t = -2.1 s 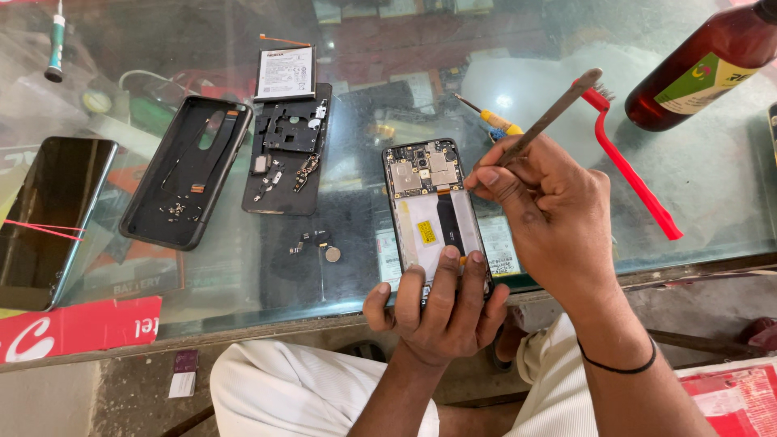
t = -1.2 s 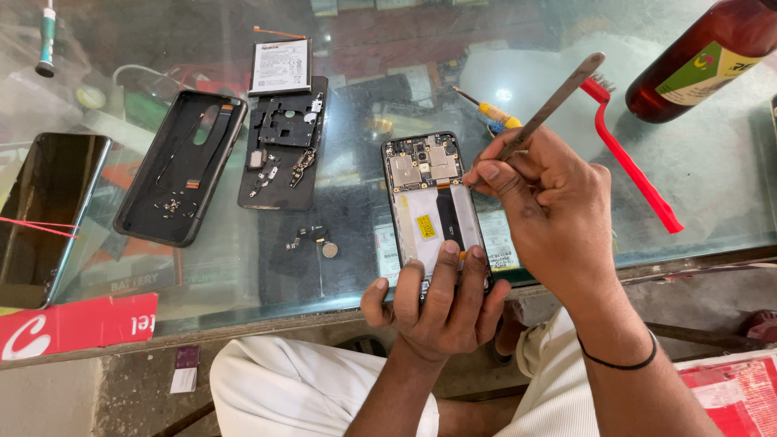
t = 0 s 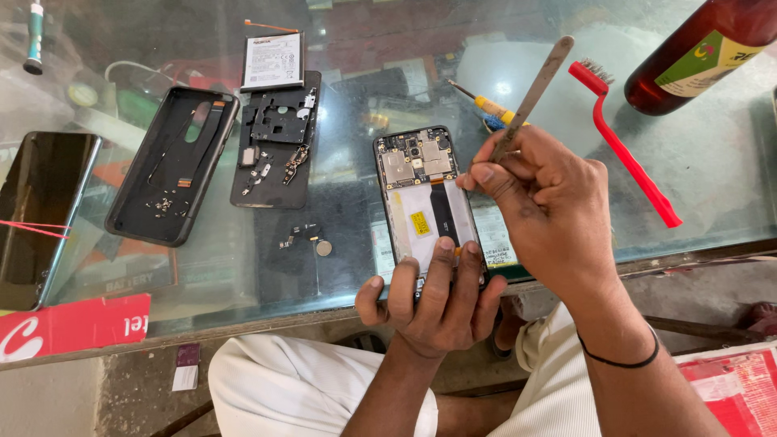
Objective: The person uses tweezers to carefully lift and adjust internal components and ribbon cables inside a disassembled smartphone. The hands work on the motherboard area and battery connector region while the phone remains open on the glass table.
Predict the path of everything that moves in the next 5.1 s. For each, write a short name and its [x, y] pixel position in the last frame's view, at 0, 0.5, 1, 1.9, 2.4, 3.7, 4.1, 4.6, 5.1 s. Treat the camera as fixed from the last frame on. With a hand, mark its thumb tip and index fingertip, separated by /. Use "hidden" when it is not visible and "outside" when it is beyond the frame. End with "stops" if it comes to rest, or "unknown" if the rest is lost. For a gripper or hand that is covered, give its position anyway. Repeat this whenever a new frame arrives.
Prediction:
metal tweezers: [527, 109] [546, 107] [530, 110] [554, 119] [545, 121] [503, 128] [506, 129] [497, 127] [524, 118]
left hand: [498, 282]/[466, 245] [500, 282]/[468, 245] [502, 284]/[470, 249] [503, 285]/[470, 244] [501, 286]/[470, 248] [489, 278]/[459, 243] stops
right hand: [480, 163]/[485, 162] [484, 153]/[488, 154] [479, 163]/[487, 163] [487, 152]/[491, 142] [488, 155]/[489, 148] [470, 161]/[476, 157] [469, 156]/[473, 155] [464, 157]/[469, 156] [482, 142]/[480, 137]

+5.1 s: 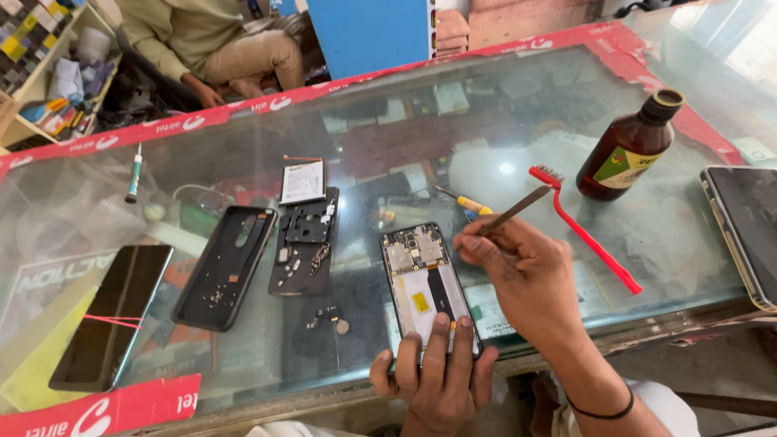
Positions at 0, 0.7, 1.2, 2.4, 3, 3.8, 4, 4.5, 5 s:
metal tweezers: [501, 218] [505, 220] [502, 227] [503, 207] [505, 207] [505, 201] stops
left hand: [491, 353]/[461, 320] [501, 354]/[468, 318] [501, 356]/[469, 319] [503, 356]/[470, 319] [504, 354]/[471, 317] [509, 350]/[473, 317] stops

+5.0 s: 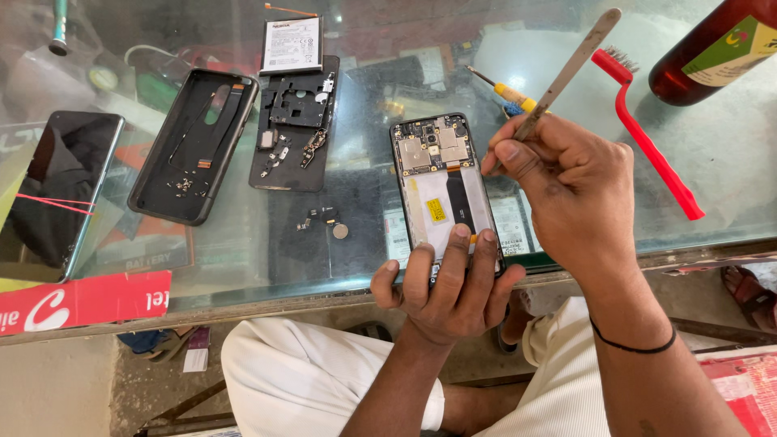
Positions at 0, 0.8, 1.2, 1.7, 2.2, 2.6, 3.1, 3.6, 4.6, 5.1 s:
right hand: [497, 141]/[498, 143] [498, 150]/[499, 158] [498, 152]/[498, 161] [507, 150]/[502, 155] [506, 147]/[504, 154] [503, 153]/[501, 160] [504, 149]/[501, 161] [506, 154]/[505, 163] [510, 152]/[508, 162] [504, 157]/[503, 164]

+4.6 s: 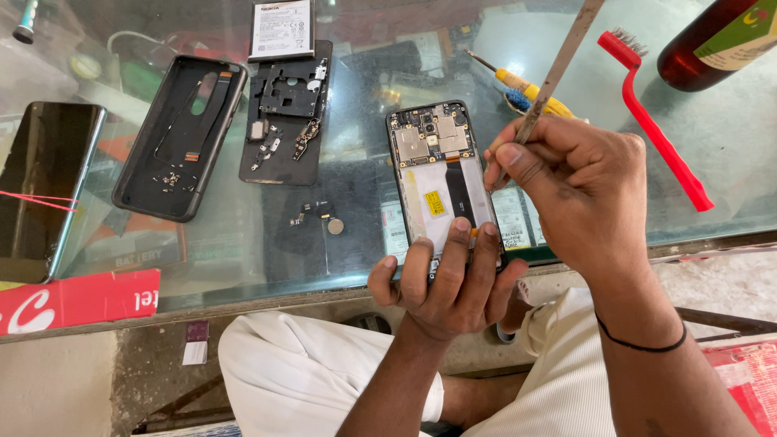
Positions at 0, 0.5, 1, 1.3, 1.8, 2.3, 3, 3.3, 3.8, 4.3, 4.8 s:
metal tweezers: [545, 92] [533, 94] [544, 93] [537, 96] [543, 92] [589, 86] [592, 91] [590, 93] [629, 120] [630, 251] [634, 244]
left hand: [520, 266]/[487, 227] [520, 266]/[485, 226] [522, 264]/[486, 223] [524, 262]/[486, 223] [521, 261]/[486, 222] [528, 257]/[492, 217] [469, 291]/[450, 268] [418, 230]/[393, 221] [496, 144]/[510, 98] [482, 167]/[498, 142] [474, 145]/[483, 133]
right hand: [502, 146]/[501, 156] [496, 152]/[495, 158] [504, 150]/[499, 156] [498, 152]/[496, 155] [501, 150]/[498, 154] [540, 118]/[530, 122] [535, 110]/[527, 113] [549, 107]/[541, 115] [620, 119]/[610, 117] [569, 214]/[577, 215] [558, 208]/[564, 208]

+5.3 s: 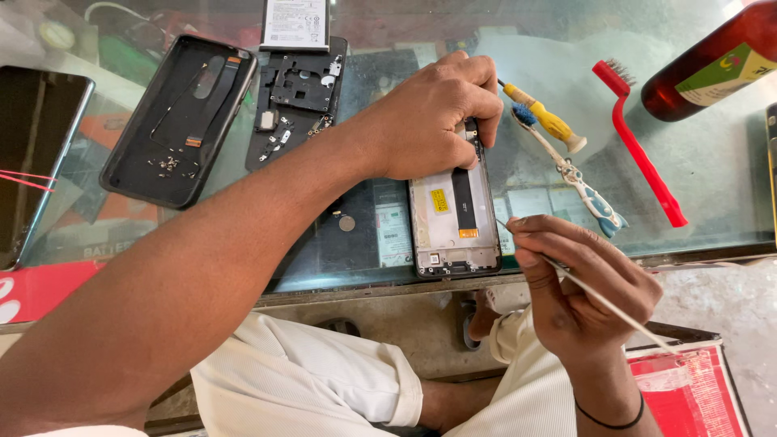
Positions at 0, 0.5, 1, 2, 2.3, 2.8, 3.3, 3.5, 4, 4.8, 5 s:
metal tweezers: [586, 288] [582, 336] [544, 333] [545, 342] [541, 338] [503, 277] [496, 285] [497, 284] [508, 296] [495, 285] [505, 314]
left hand: [469, 159]/[470, 150] [468, 151]/[472, 140] [463, 148]/[467, 144] [458, 150]/[467, 146] [459, 147]/[466, 146] [457, 153]/[461, 146] [447, 156]/[447, 146] [448, 156]/[448, 148] [450, 153]/[453, 148] stops
right hand: [522, 235]/[529, 230] [547, 293]/[552, 273] [515, 289]/[528, 287] [515, 289]/[522, 272] [515, 285]/[519, 271] [497, 257]/[499, 243] [482, 258]/[486, 250] [485, 253]/[488, 245] [480, 265]/[480, 246] [476, 253]/[488, 231] [479, 268]/[492, 247]

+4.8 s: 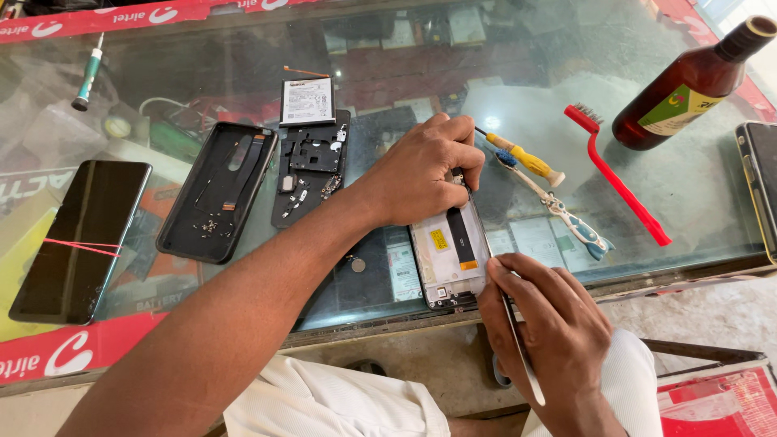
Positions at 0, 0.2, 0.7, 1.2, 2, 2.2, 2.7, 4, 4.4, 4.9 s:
metal tweezers: [511, 318] [523, 346] [504, 299] [520, 302] [524, 305] [531, 305] [532, 306] [527, 304] [524, 301] [514, 291]
right hand: [490, 288]/[498, 266] [494, 302]/[503, 282] [488, 285]/[492, 250] [492, 269]/[496, 250] [494, 267]/[502, 253] [498, 262]/[506, 255] [497, 263]/[505, 256] [496, 260]/[506, 264] [495, 260]/[504, 258] [488, 258]/[496, 250]

